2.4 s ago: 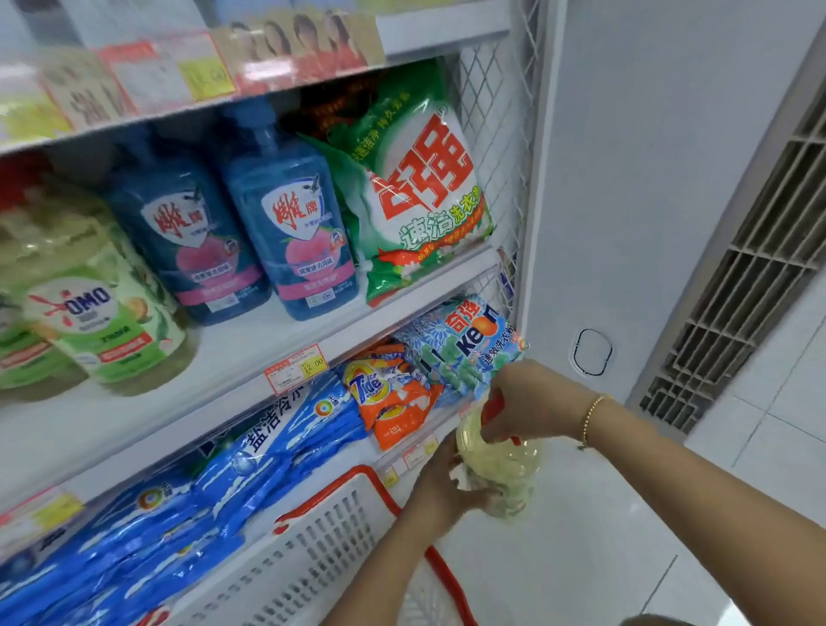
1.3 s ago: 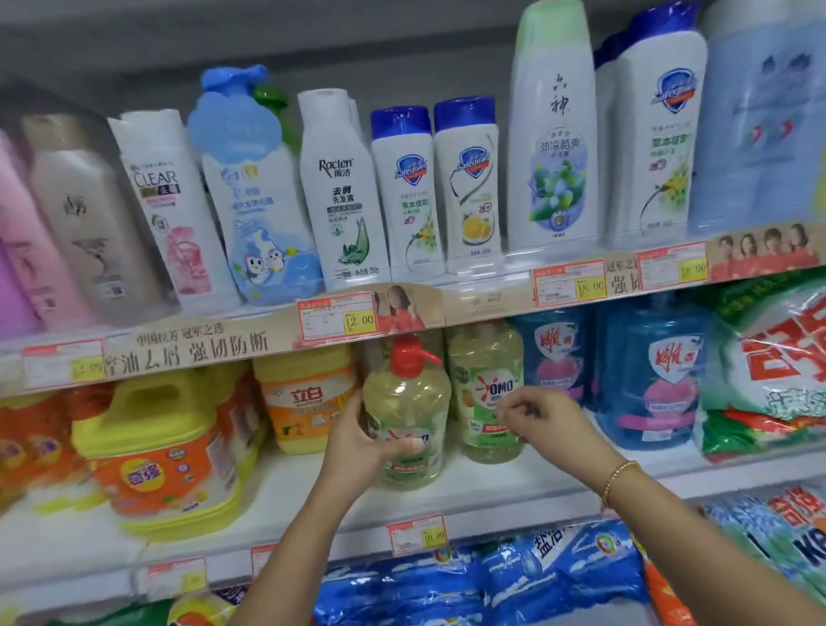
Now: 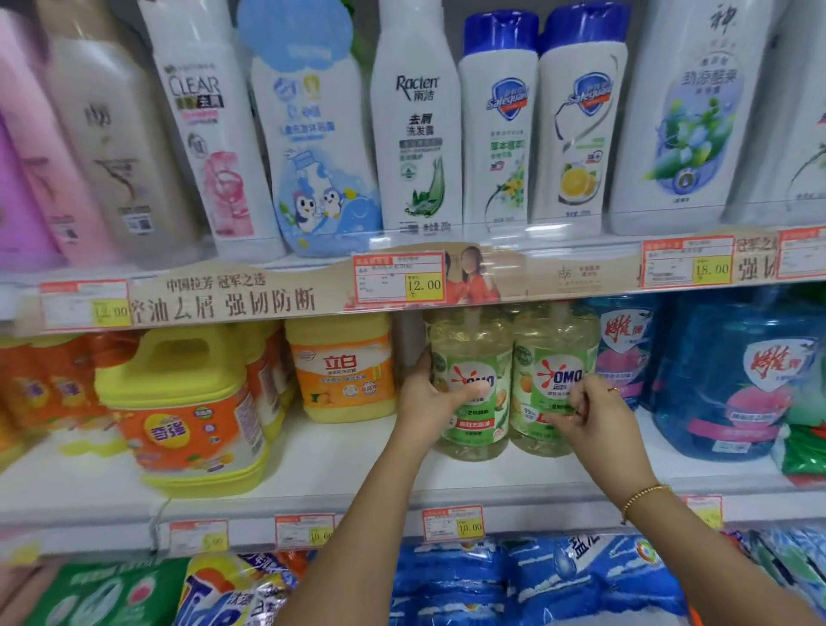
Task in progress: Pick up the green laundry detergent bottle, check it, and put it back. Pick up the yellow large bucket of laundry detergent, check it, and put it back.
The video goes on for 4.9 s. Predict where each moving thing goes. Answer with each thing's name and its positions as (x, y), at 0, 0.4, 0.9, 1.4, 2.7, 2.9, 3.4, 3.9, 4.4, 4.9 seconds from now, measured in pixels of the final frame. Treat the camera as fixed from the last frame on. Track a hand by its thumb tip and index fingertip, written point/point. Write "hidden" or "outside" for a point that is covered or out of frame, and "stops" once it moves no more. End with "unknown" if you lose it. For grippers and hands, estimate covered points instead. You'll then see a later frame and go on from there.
large yellow Liby detergent jug: (342, 365) (343, 367) (370, 373) (362, 418) (670, 526) (621, 536) (565, 553) (631, 452) hidden hidden
left hand: (489, 387)/(459, 350) (341, 381)/(290, 347) (394, 399)/(359, 371) (369, 425)/(345, 404) outside/(555, 473) outside/(538, 461) outside/(488, 425) (525, 515)/(472, 409) outside/(393, 417) unknown
right hand: (546, 420)/(581, 412) (436, 464)/(445, 452) (436, 471)/(450, 479) (439, 499)/(447, 463) (707, 585)/(677, 439) (672, 543)/(677, 416) (562, 570)/(617, 534) (627, 611)/(686, 425) (577, 602)/(663, 426) outside

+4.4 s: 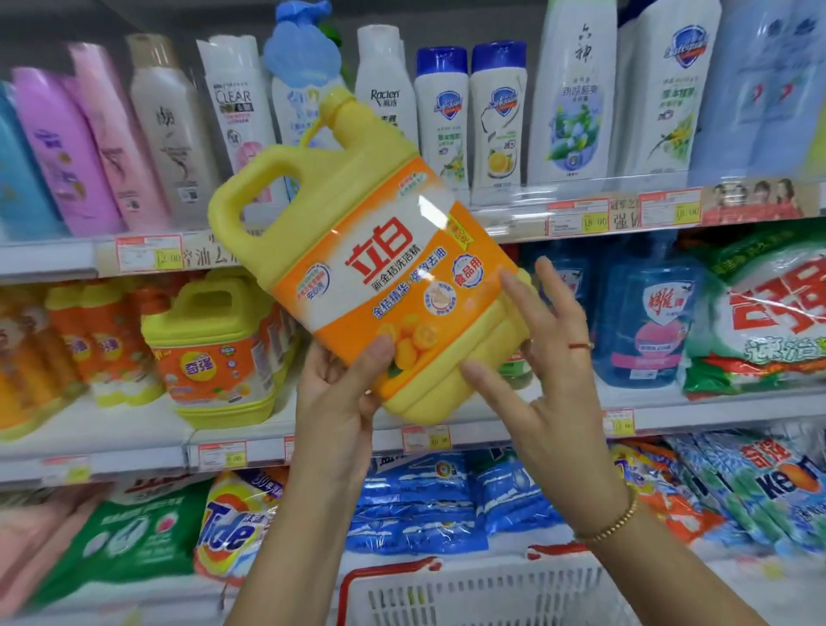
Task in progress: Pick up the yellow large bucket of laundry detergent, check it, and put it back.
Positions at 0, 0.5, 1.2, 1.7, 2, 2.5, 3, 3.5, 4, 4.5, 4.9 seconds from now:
large yellow Liby detergent jug: (387, 271) (534, 200) (551, 288) hidden outside outside outside outside outside hidden hidden
left hand: (401, 341)/(369, 297) (397, 314)/(436, 262) (394, 289)/(400, 253) (499, 254)/(494, 260) (694, 376)/(573, 286) (815, 562)/(785, 454) outside/(789, 612) outside (509, 352)/(497, 390) (341, 338)/(328, 332) (348, 314)/(309, 285)
right hand: (460, 358)/(503, 269) (469, 387)/(578, 273) (584, 364)/(518, 311) (727, 306)/(604, 315) outside/(742, 301) outside outside outside (555, 353)/(569, 364) (388, 392)/(407, 408) (396, 394)/(412, 409)

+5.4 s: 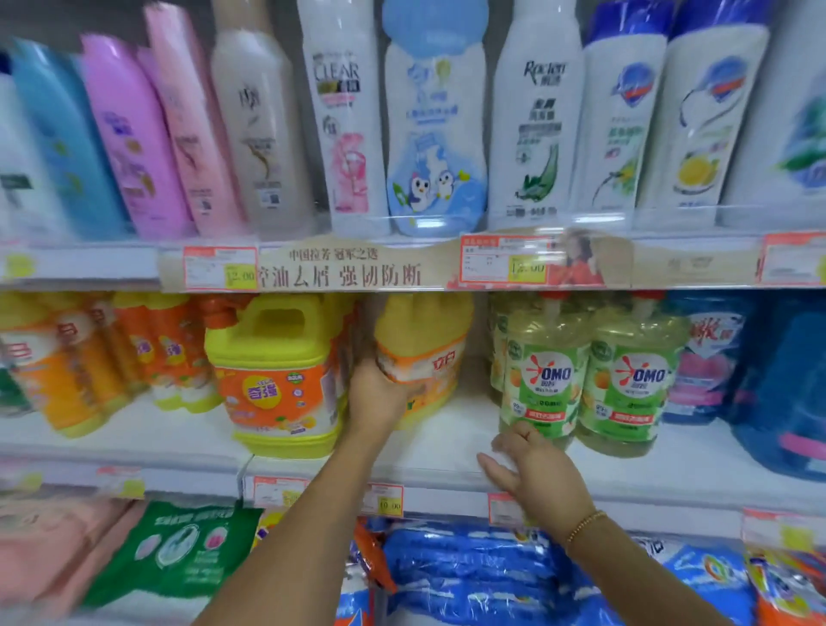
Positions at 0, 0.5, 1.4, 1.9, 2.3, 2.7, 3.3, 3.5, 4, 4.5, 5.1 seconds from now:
large yellow Liby detergent jug: (422, 355) (454, 382) (584, 290) (654, 287) (609, 346) (561, 339) (663, 189) (766, 110) (690, 239) hidden outside
left hand: (436, 387)/(387, 334) (427, 450)/(388, 380) (695, 376)/(529, 293) (567, 359)/(548, 276) (616, 470)/(562, 376) (691, 534)/(513, 332) unknown
right hand: (476, 449)/(492, 448) (467, 442)/(503, 372) (686, 509)/(755, 533) (686, 492)/outside outside/(730, 372) outside (693, 538)/outside unknown

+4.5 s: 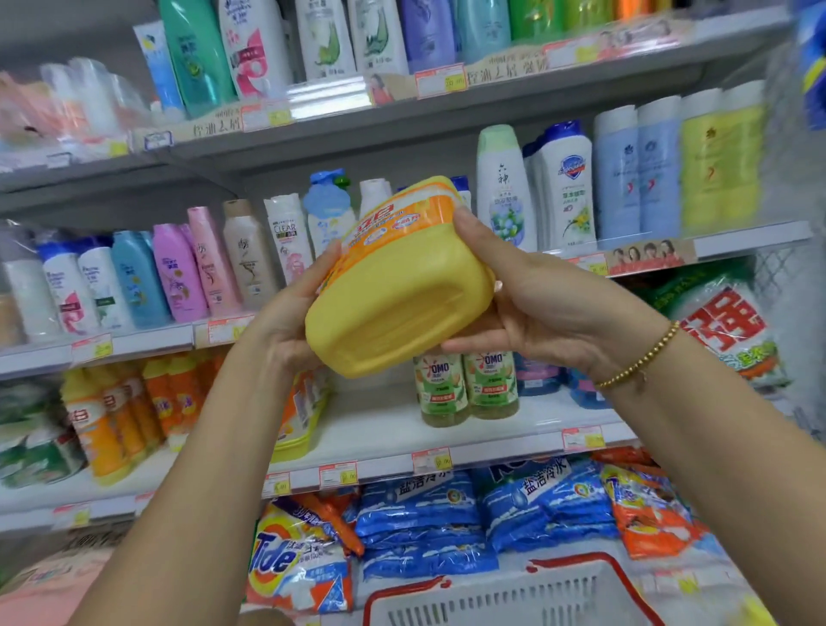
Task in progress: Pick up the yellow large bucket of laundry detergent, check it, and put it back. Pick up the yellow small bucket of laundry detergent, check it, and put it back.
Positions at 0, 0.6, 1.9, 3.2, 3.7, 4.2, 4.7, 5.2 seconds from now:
large yellow Liby detergent jug: (400, 281) (604, 342) outside hidden hidden hidden hidden hidden
small yellow Keon jug with red pump: (299, 416) (299, 416) hidden (261, 399) (237, 408) (262, 368) (285, 367) (218, 342)
left hand: (347, 256)/(380, 260) (591, 366)/(556, 322) outside (269, 419)/(226, 401) (255, 445)/(223, 426) (288, 430)/(258, 383) (322, 399)/(297, 375) (208, 364)/(249, 338)
right hand: (448, 225)/(432, 269) (626, 261)/(636, 260) outside (287, 384)/(297, 360) (226, 395)/(236, 381) (296, 364)/(307, 339) (307, 425)/(309, 344) (275, 401)/(282, 357)

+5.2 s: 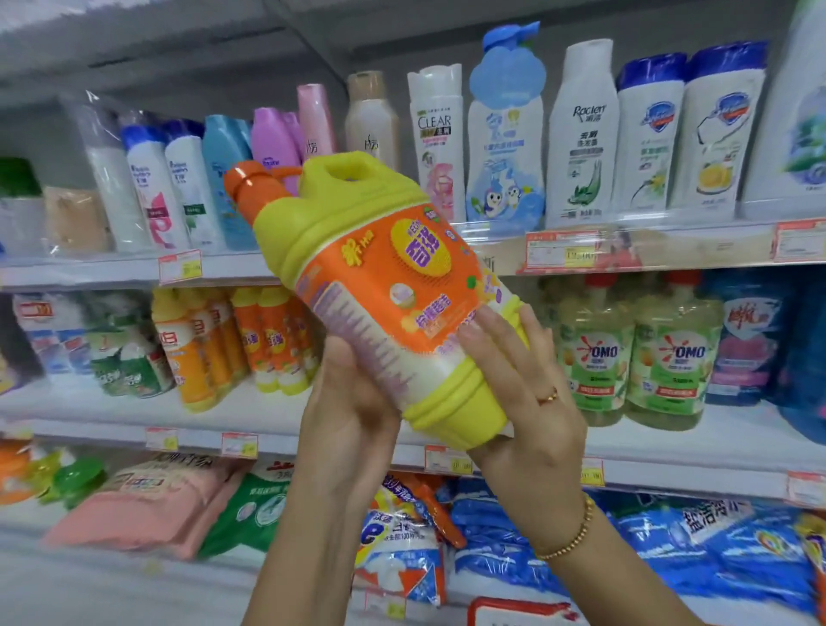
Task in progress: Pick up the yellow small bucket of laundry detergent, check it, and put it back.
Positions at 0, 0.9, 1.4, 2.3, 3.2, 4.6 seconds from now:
small yellow Keon jug with red pump: (394, 297) (395, 309) (380, 291) (299, 426) outside hidden
small yellow Keon jug with red pump: (353, 317) (353, 317) (353, 317) (353, 317) (353, 317) (349, 333)
left hand: (361, 331)/(397, 285) (416, 367)/(389, 320) (336, 333)/(347, 299) (219, 385)/(235, 385) outside/(296, 616) (355, 355)/(327, 334)
right hand: (436, 393)/(468, 328) (444, 417)/(435, 359) (445, 458)/(469, 346) (369, 440)/(355, 444) (344, 589)/(343, 558) (392, 329)/(414, 300)

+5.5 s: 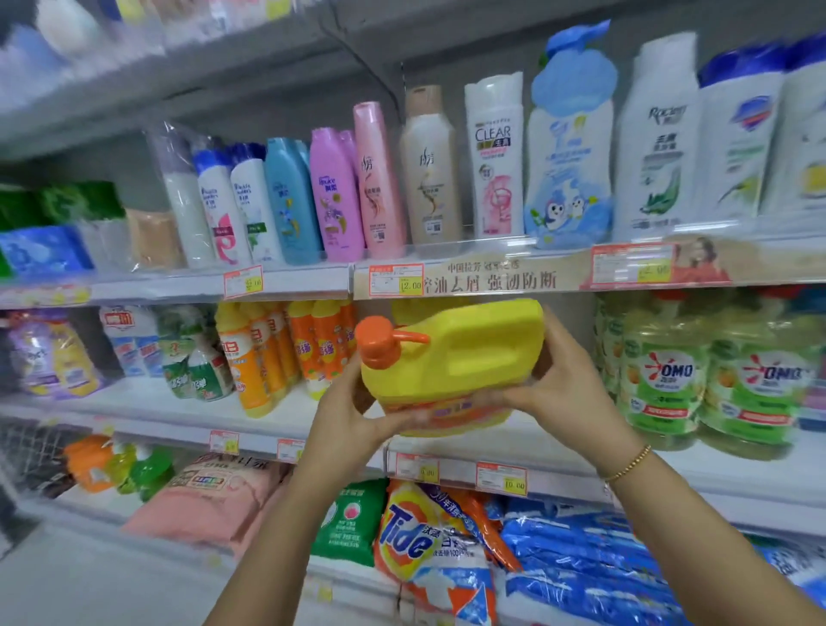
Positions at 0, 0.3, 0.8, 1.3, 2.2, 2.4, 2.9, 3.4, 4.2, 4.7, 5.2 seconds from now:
small yellow Keon jug with red pump: (452, 365) (499, 413) (425, 392) (373, 386) (391, 346) (368, 367) (422, 400) (366, 421) outside outside outside
left hand: (439, 420)/(400, 353) (485, 439)/(444, 367) (395, 387)/(393, 374) (330, 396)/(374, 345) (372, 409)/(364, 331) (303, 410)/(386, 335) (373, 342)/(374, 341) (308, 333)/(317, 334) outside outside (302, 573)/(279, 613)
right hand: (472, 403)/(491, 318) (526, 378)/(525, 274) (484, 494)/(470, 454) (414, 482)/(448, 394) (433, 450)/(467, 370) (429, 481)/(478, 377) (508, 429)/(473, 407) (447, 432)/(416, 422) outside outside (354, 523)/(367, 530)

